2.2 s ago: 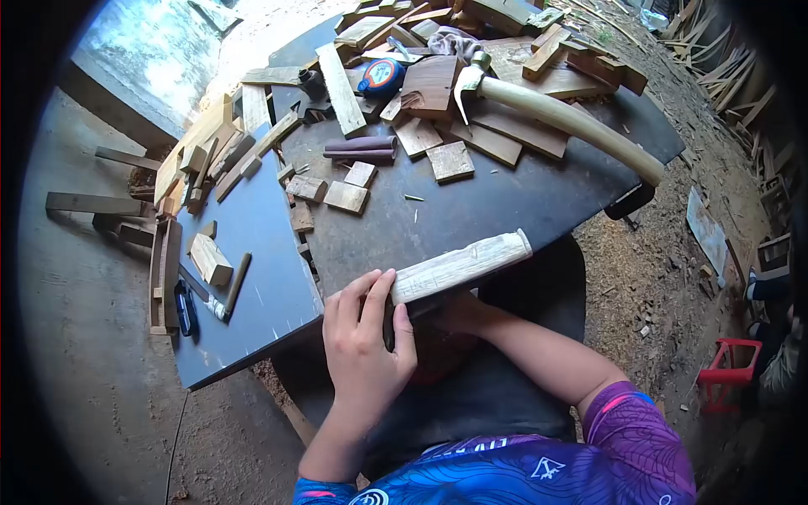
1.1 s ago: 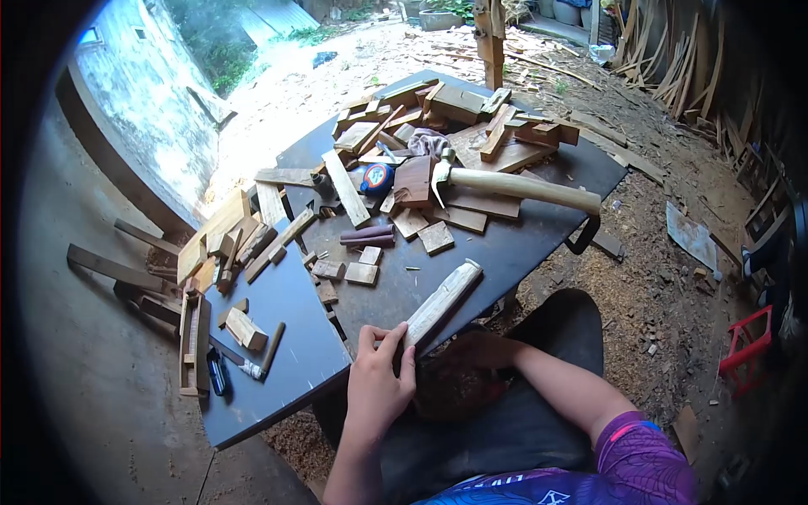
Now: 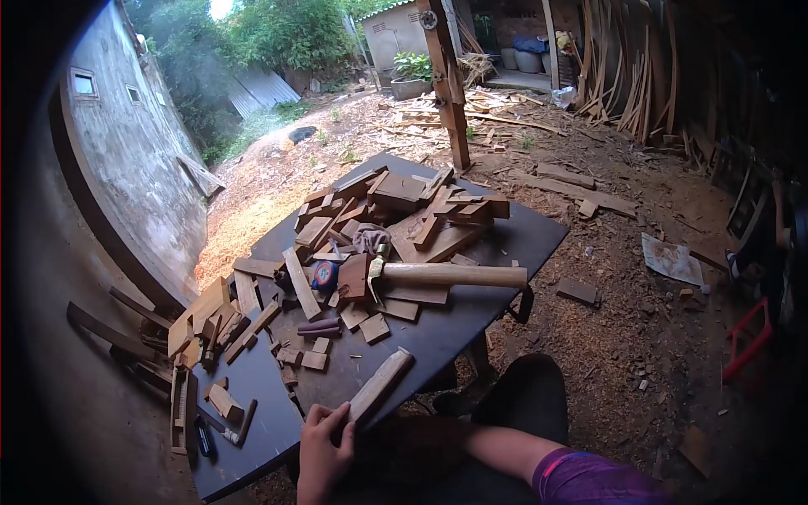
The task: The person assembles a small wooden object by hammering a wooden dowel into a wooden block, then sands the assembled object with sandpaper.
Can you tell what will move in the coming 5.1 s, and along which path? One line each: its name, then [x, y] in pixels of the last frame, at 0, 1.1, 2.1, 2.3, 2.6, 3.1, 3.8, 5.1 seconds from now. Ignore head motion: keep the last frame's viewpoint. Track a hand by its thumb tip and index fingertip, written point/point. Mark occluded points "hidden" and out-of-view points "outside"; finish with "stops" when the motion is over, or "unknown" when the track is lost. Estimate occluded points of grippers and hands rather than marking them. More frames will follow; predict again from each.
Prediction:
right hand: [410, 430]/[397, 413] [395, 440]/[381, 430] [384, 442]/[373, 431] [390, 449]/[378, 438] [392, 440]/[379, 427] [376, 453]/[364, 440] [382, 451]/[367, 436] [405, 424]/[394, 416]

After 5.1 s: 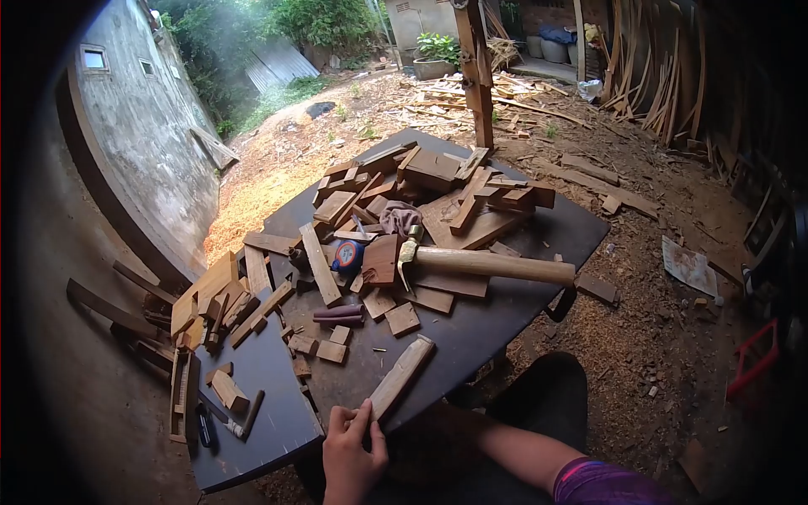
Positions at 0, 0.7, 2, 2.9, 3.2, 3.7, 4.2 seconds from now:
long pale wooden block: [398, 379] [398, 379] [411, 386] stops
left hand: [375, 429]/[368, 404] [383, 428]/[367, 399] [409, 414]/[396, 381] [388, 425]/[371, 404] stops
right hand: [419, 417]/[408, 408] [418, 407]/[411, 394] [398, 420]/[391, 405] [398, 435]/[388, 414] [414, 424]/[409, 402] [417, 424]/[412, 403] [410, 428]/[403, 410]

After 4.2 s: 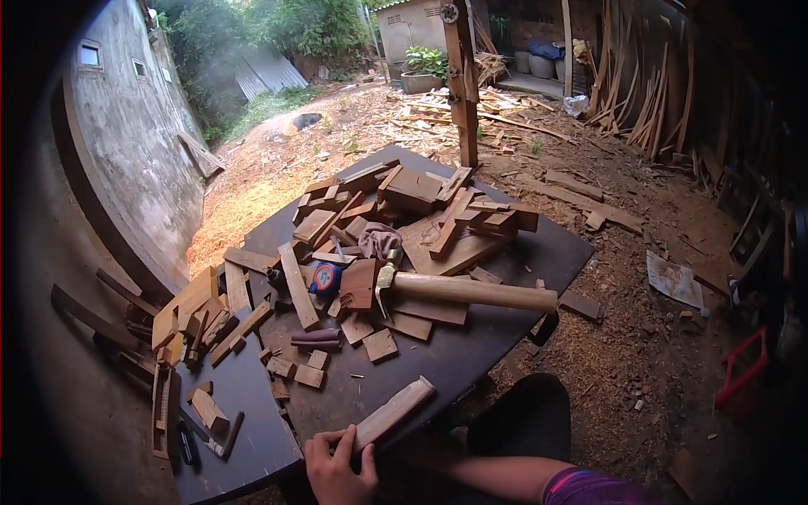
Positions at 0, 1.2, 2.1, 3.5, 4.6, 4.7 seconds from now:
black metal C-clamp: hidden hidden hidden [371, 439] [388, 444] [389, 447]
right hand: [391, 449]/[384, 431] [387, 457]/[376, 443] [372, 453]/[365, 430] [380, 473]/[377, 463] [389, 470]/[378, 456] [392, 472]/[377, 455]

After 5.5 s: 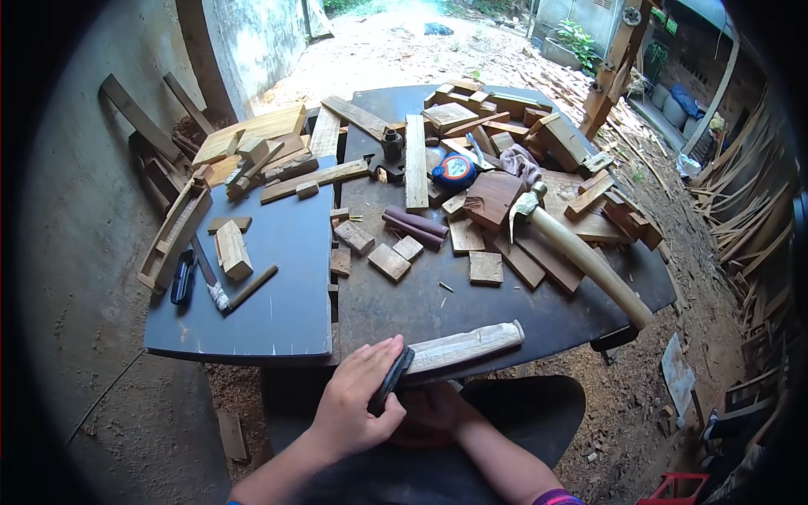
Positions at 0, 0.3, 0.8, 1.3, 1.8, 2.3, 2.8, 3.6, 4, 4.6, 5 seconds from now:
black metal C-clamp: [394, 376] [395, 385] [399, 393] [374, 369] [375, 365] [375, 364] [378, 371] [377, 378] [386, 372] [392, 376] [394, 389]
left hand: [390, 398]/[398, 343] [389, 401]/[404, 341] [392, 402]/[405, 343] [387, 406]/[399, 344] [391, 408]/[401, 344] [390, 407]/[401, 344] [390, 408]/[404, 345] [386, 401]/[403, 345] [384, 399]/[405, 343] [390, 399]/[402, 345] [253, 336]/[272, 354]
right hand: [414, 364]/[402, 375] [410, 371]/[410, 385] [399, 374]/[386, 381] [404, 382]/[386, 374] [404, 408]/[391, 381] [387, 395]/[385, 370] [400, 415]/[380, 381] [414, 397]/[394, 372] [535, 392]/[534, 379] [518, 307]/[513, 300] [519, 304]/[513, 297]

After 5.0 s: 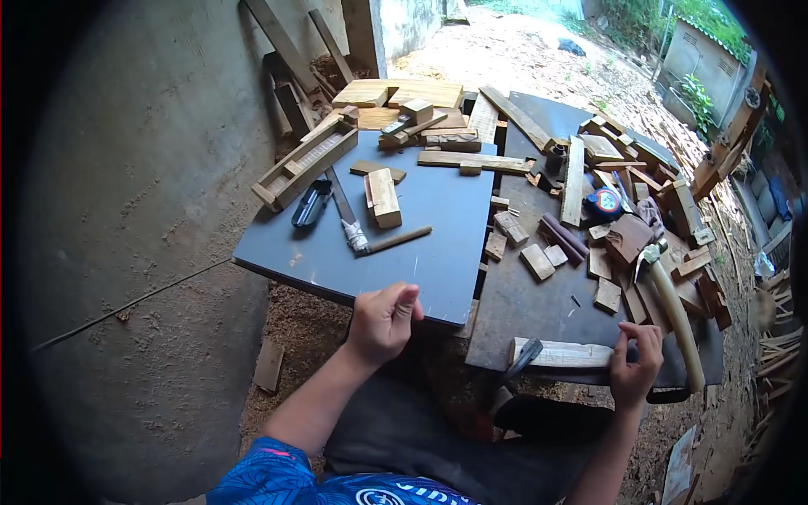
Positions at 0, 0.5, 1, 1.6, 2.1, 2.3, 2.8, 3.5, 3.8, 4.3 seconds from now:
claw hammer with wooden handle: [673, 309] [673, 309] [673, 309] [695, 314] [660, 444] [657, 441] [667, 437] [653, 451] [598, 476] [639, 480]
thin chisel with round wooden handle: [396, 240] [396, 240] [418, 239] [663, 339] [666, 350] [652, 360] [661, 354] [613, 366] [594, 369] [658, 380]
left hand: [417, 288]/[416, 310] [316, 239]/[315, 234] [410, 242]/[416, 228] [639, 349]/[656, 342] [647, 354]/[666, 352] [636, 361]/[653, 356] [648, 366]/[662, 368] [621, 390]/[635, 385] [591, 414]/[612, 400] [658, 400]/[663, 387]
right hand: [628, 334]/[626, 327] [627, 331]/[625, 330] [640, 328]/[646, 316] [685, 323]/[697, 305] [651, 442]/[682, 420] [646, 440]/[685, 415] [652, 434]/[695, 408] [637, 454]/[676, 427] [578, 474]/[590, 451] [639, 476]/[664, 451]

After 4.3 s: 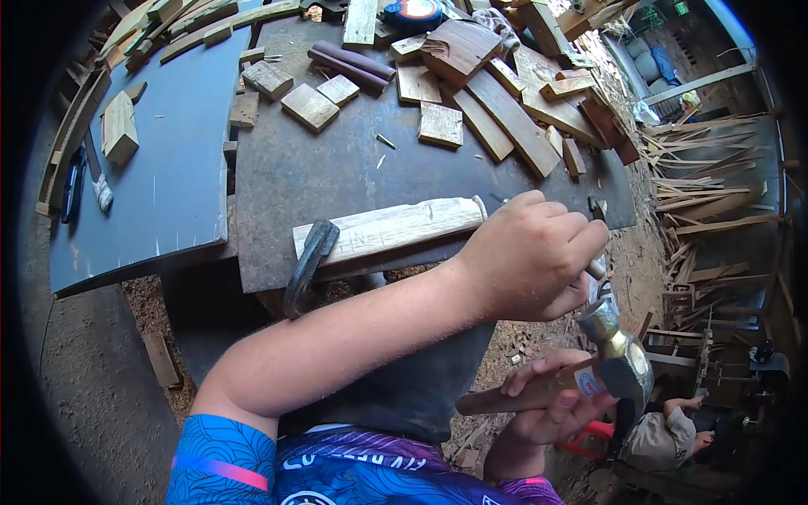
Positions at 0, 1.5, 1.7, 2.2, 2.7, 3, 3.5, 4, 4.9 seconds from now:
claw hammer with wooden handle: [574, 381] [614, 336] [611, 332] [680, 300] [659, 335] [656, 369] [657, 388] [642, 394] [616, 346]
thin chisel with round wooden handle: [562, 242] [509, 159] [513, 153] [544, 185] [546, 205] [552, 218] [550, 224] [548, 226] [543, 221]
left hand: [569, 272]/[574, 254] [512, 178]/[523, 168] [497, 186]/[518, 172] [513, 203]/[533, 197] [507, 209]/[531, 201] [508, 219]/[534, 217] [508, 233]/[536, 228] [511, 232]/[536, 225] [503, 232]/[528, 228]
right hand: [574, 395]/[600, 347] [606, 353]/[658, 288] [602, 340]/[656, 278] [671, 303]/[705, 220] [646, 340]/[699, 274] [642, 382]/[703, 319] [646, 384]/[700, 324] [628, 376]/[681, 328] [616, 351]/[659, 307]

